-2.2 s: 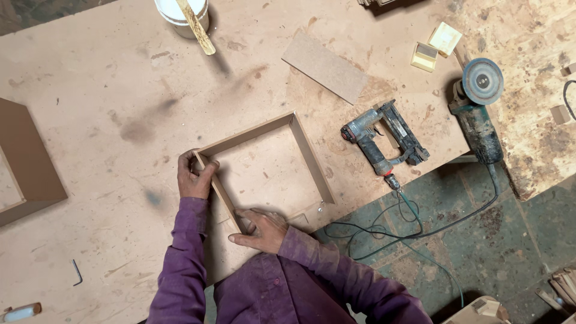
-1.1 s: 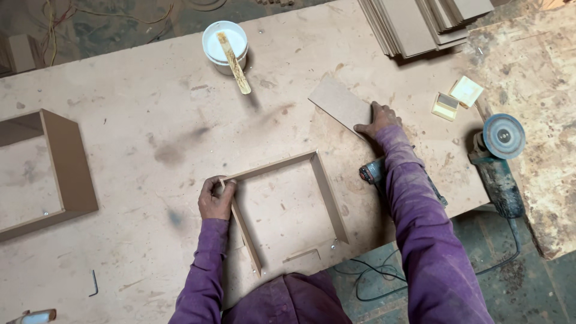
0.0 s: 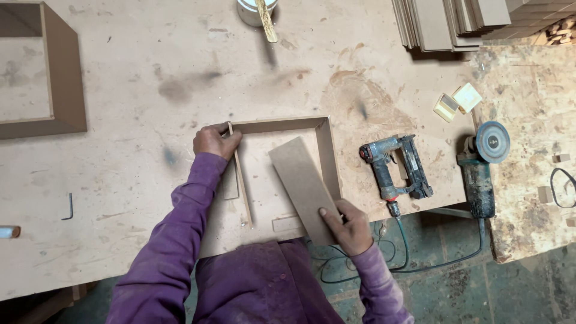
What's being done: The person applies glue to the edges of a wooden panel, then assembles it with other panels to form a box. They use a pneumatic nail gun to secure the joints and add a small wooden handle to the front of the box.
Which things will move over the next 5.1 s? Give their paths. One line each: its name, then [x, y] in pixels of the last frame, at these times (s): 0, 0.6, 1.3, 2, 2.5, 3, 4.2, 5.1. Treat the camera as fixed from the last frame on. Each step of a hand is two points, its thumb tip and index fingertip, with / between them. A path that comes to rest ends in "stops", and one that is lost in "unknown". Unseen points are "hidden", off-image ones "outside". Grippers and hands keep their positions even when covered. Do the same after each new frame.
rectangular MDF panel: [304, 189] [282, 215] [288, 218] [302, 227] [277, 237] [285, 225] [286, 222] [292, 221]
left hand: [243, 127]/[230, 120] [241, 128]/[234, 130] [244, 124]/[236, 128] [230, 165]/[212, 149] [242, 238]/[237, 225] [243, 225]/[236, 218] [245, 225]/[239, 219] [239, 233]/[232, 225]
right hand: [323, 210]/[326, 209] [301, 227]/[303, 223] [309, 231]/[313, 226] [329, 241]/[327, 229] [315, 238]/[308, 230] [312, 226]/[305, 218] [282, 229]/[278, 213] [340, 220]/[345, 209]

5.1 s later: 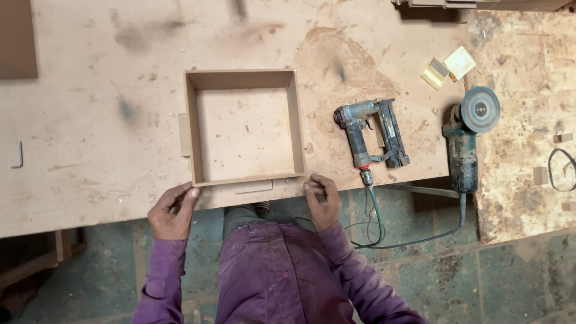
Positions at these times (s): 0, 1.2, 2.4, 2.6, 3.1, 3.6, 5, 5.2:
rectangular MDF panel: [249, 181] hidden [298, 176] [296, 175] [302, 174] [297, 174] stops
left hand: [194, 192]/[189, 183] [299, 165]/[294, 168] [289, 177]/[303, 162] stops
right hand: [304, 184]/[311, 173] [297, 182]/[303, 176] [295, 179]/[302, 173] [293, 178]/[299, 171] [299, 180]/[305, 176] [296, 177]/[300, 173] [367, 160]/[390, 151] [350, 144]/[379, 125]

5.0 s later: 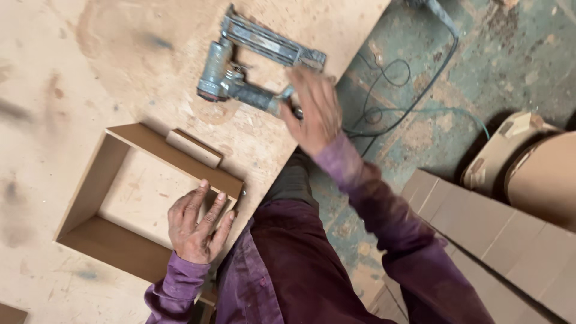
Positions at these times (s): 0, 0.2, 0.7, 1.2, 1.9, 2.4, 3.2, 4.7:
blue-grey pneumatic nail gun: [255, 63] [253, 61] [281, 90] [297, 183] [286, 184] [286, 183] [287, 176] [286, 181]
right hand: [280, 107]/[288, 76] [252, 103]/[252, 56] [295, 105]/[291, 110] [320, 155]/[302, 187] [307, 157]/[305, 190] [305, 155]/[292, 192] [301, 150]/[289, 178] [305, 156]/[296, 183]

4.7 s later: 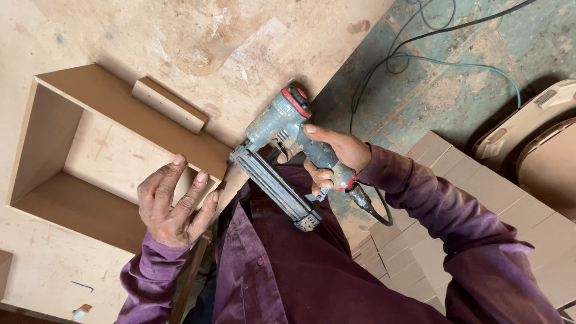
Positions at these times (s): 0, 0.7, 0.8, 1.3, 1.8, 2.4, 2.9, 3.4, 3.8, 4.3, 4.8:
blue-grey pneumatic nail gun: [284, 155] [347, 161] [356, 163] [341, 190] [246, 200] [235, 195] [235, 196] [246, 188] [243, 182] [244, 183] [240, 189]
left hand: [215, 189]/[204, 172] [217, 188]/[186, 165] [221, 183]/[202, 160] [209, 194]/[200, 164] [202, 184]/[191, 153] stops
right hand: [311, 126]/[296, 159] [365, 161]/[347, 166] [358, 171]/[352, 170] [374, 215]/[340, 194] [291, 216]/[244, 206] [281, 209]/[234, 200] [281, 210]/[234, 203] [288, 201]/[245, 189] [284, 194]/[241, 184] [285, 194]/[241, 186] [282, 204]/[238, 193]

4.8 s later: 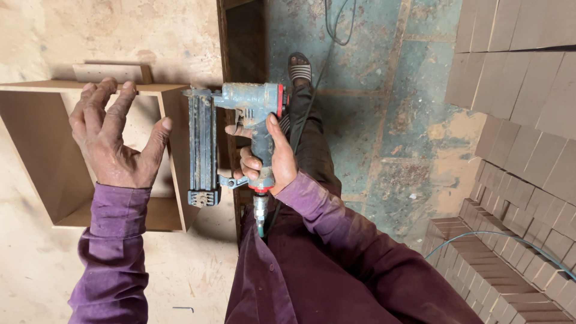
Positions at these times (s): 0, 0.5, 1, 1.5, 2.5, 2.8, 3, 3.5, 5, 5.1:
blue-grey pneumatic nail gun: [234, 131] [232, 129] [246, 128] [348, 39] outside outside outside stops
left hand: [169, 124]/[133, 92] [169, 125]/[134, 92] [172, 121]/[123, 85] [148, 99]/[173, 87] [51, 90]/[37, 114] [60, 92]/[49, 115] [53, 90]/[40, 112] [42, 88]/[32, 109] [46, 90]/[49, 110] [48, 90]/[50, 111]
right hand: [276, 115]/[228, 131] [274, 111]/[226, 129] [290, 113]/[245, 127] [392, 39]/[331, 37] outside outside [31, 51]/[15, 46] [70, 88]/[41, 89] [63, 82]/[38, 85] [57, 81]/[31, 84]

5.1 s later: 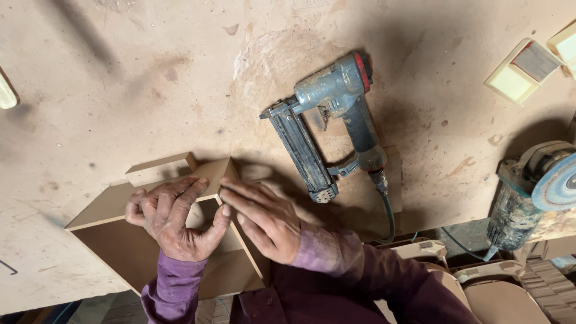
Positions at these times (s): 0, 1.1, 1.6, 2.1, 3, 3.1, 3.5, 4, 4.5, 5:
blue-grey pneumatic nail gun: [324, 120] [324, 120] [324, 120] [324, 120] [321, 135] [314, 158] [291, 205] [281, 207] stops
right hand: [243, 212]/[229, 185] [249, 204]/[217, 189] [265, 196]/[217, 190] [389, 96]/[387, 76] [340, 138]/[328, 140] [343, 145]/[314, 158] [327, 194]/[291, 206] [318, 192]/[279, 211] stops

